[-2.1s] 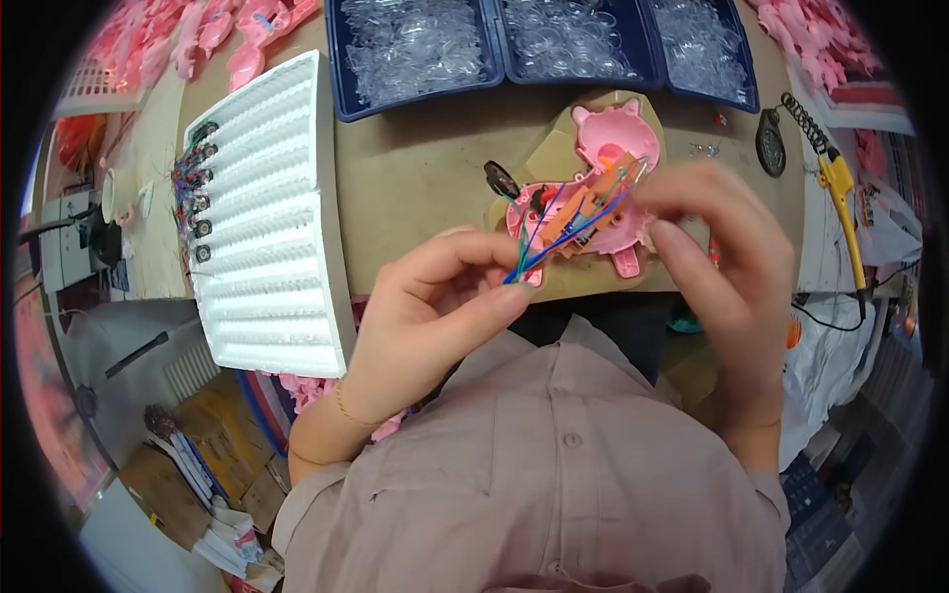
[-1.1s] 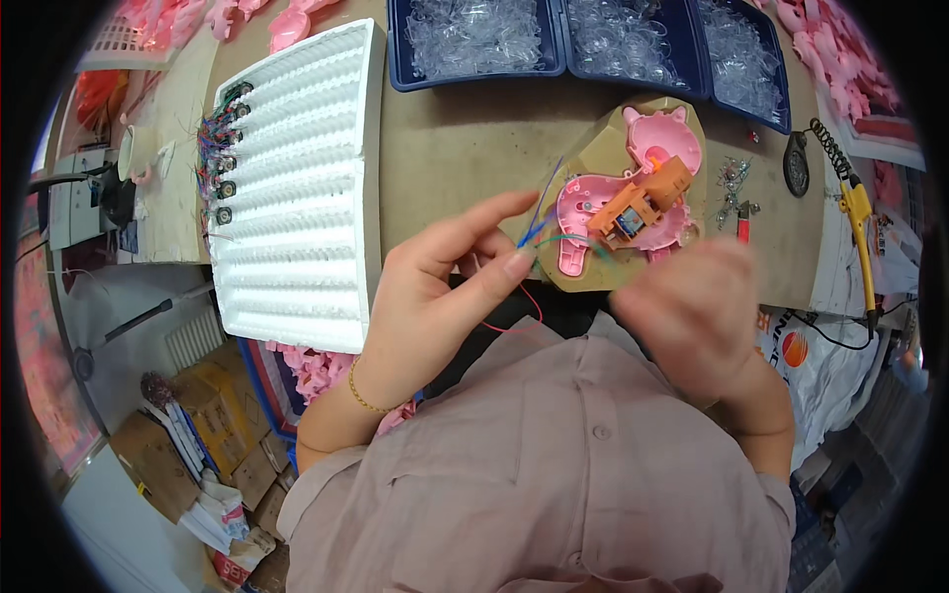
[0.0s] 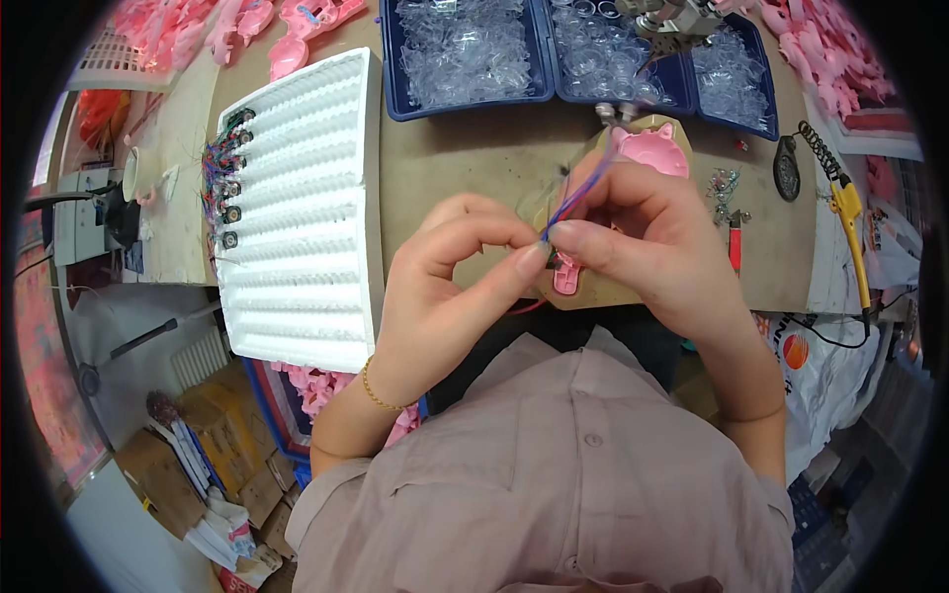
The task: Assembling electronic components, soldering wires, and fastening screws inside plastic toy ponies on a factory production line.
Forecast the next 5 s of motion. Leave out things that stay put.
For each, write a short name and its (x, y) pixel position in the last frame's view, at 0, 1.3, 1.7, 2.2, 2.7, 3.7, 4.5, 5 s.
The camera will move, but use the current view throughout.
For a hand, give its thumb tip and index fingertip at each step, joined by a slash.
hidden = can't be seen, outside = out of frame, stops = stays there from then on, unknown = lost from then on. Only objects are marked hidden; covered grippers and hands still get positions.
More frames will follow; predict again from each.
multicolored wire harness with small speaker: (555, 222) (553, 224) (548, 209) (523, 194) (529, 207) stops
yellow soldering iron: (847, 203) (847, 203) (847, 203) (847, 203) (847, 203) (740, 363) (676, 358) (674, 362)
left hand: (536, 266)/(533, 242) (518, 233)/(515, 209) (517, 240)/(530, 217) (529, 228)/(529, 212) (542, 255)/(541, 244) (582, 268)/(581, 258) (592, 269)/(588, 262) (594, 270)/(590, 264)
right hand: (560, 236)/(556, 224) (555, 237)/(567, 230) (559, 242)/(565, 226) (671, 221)/(690, 172) (715, 265)/(727, 223) (744, 417)/(786, 356) (666, 407)/(699, 366) (683, 409)/(686, 347)

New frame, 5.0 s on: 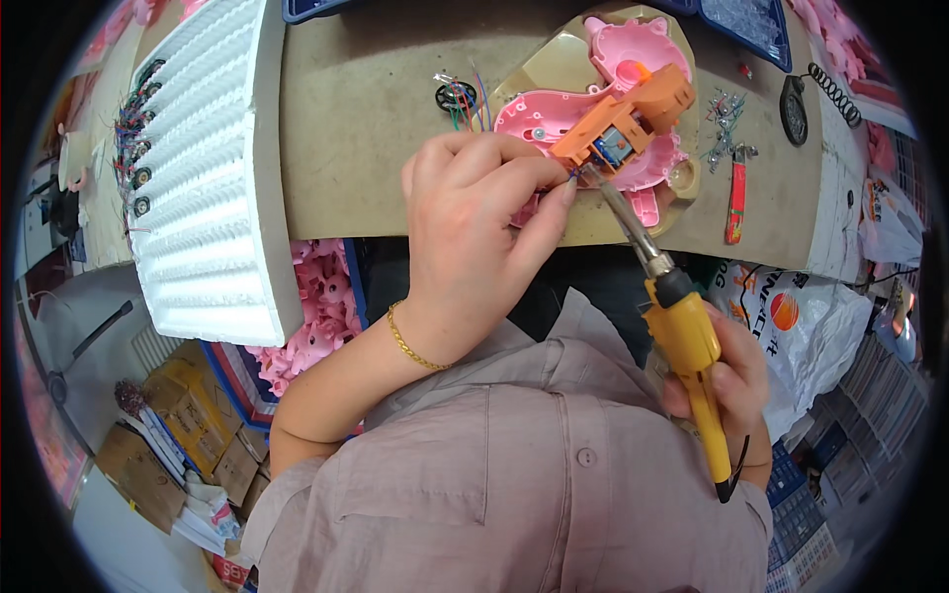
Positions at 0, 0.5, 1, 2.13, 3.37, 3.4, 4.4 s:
multicolored wire harness with small speaker: (470, 117) (468, 116) (465, 114) (483, 97) (486, 156) (484, 155) (487, 138)
yellow soldering iron: (681, 332) (681, 325) (726, 330) (751, 290) (781, 291) (783, 291) (804, 262)
left hand: (558, 195)/(552, 186) (556, 194)/(549, 184) (553, 192)/(549, 177) (558, 178)/(547, 171) (512, 264)/(488, 205) (515, 264)/(496, 208) (532, 218)/(533, 195)
right hand: (679, 385)/(685, 304) (673, 379)/(708, 312) (739, 381)/(707, 295) (707, 407)/(766, 343) (746, 387)/(805, 317) (746, 386)/(802, 314) (788, 347)/(820, 277)

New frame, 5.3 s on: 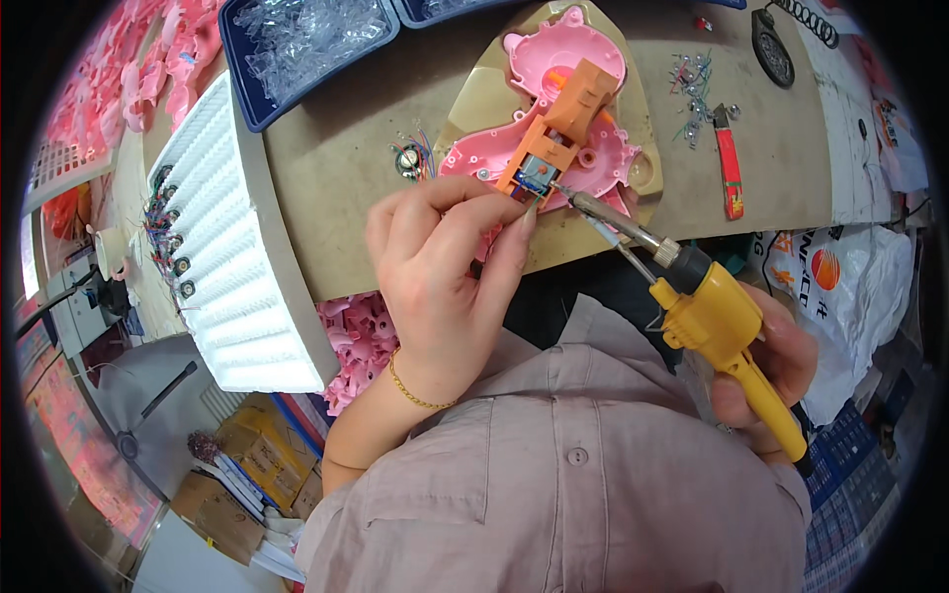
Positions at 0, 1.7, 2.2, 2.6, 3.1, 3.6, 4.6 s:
multicolored wire harness with small speaker: (423, 166) (424, 184) (416, 180) (410, 177) (416, 161) (418, 185) (410, 184)
yellow soldering iron: (709, 314) (817, 256) (825, 259) (829, 243) (840, 251) (832, 226) (796, 241)
orange plastic motor gearbox: (559, 133) (509, 116) (526, 91) (503, 111) (503, 102) (521, 137) (520, 119)
left hand: (519, 224)/(508, 211) (448, 192)/(410, 133) (516, 166)/(552, 116) (457, 250)/(469, 213) (453, 221)/(476, 190) (503, 231)/(505, 213) (554, 179)/(547, 162)
right hand: (715, 433)/(760, 318) (816, 312)/(846, 260) (816, 309)/(847, 255) (824, 289)/(847, 240) (828, 294)/(850, 241) (832, 271)/(847, 223) (788, 345)/(815, 243)

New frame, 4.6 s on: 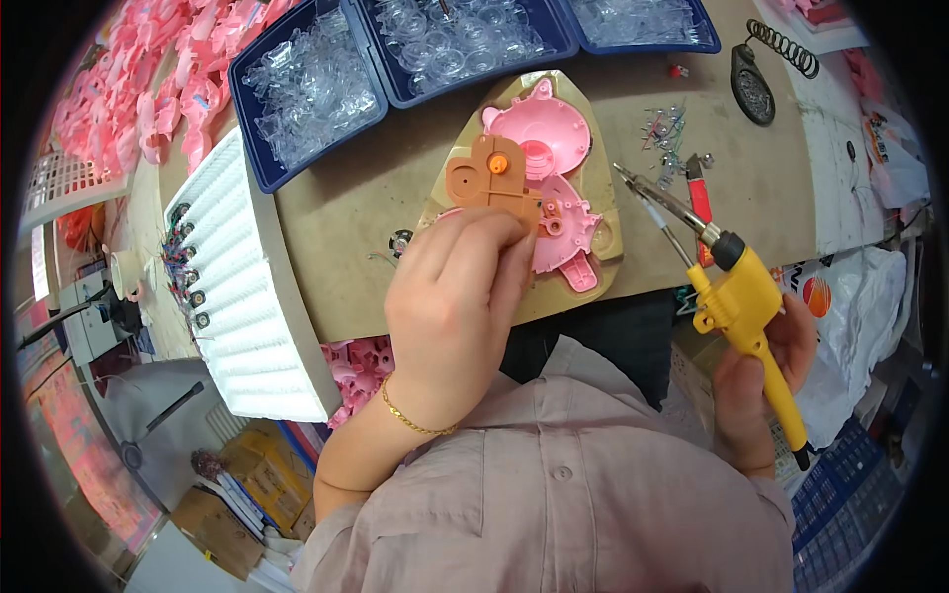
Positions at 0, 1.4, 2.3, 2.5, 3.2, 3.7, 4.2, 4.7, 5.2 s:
multicolored wire harness with small speaker: (403, 245) (406, 241) (438, 276) (438, 276) (375, 195) (456, 232) (443, 205) (443, 206) (444, 194)
yellow soldering iron: (738, 299) (680, 312) (833, 110) stops
orange plastic motor gearbox: (495, 190) (496, 183) (519, 200) (519, 200) (492, 98) (513, 177) (532, 259) stops
left hand: (520, 250)/(511, 237) (523, 236)/(513, 230) (308, 306)/(259, 270) (295, 296)/(261, 256) (330, 195)/(339, 166) (440, 283)/(429, 241) (444, 263)/(429, 265) (454, 297)/(446, 257) (457, 305)/(463, 259)
right hand: (742, 389)/(778, 288) (668, 379)/(722, 327) (818, 149)/(811, 136) (716, 186)/(704, 170) (534, 55)/(537, 32) (474, 255)/(444, 218) (483, 272)/(458, 248) (475, 262)/(457, 229) (466, 240)/(447, 206)

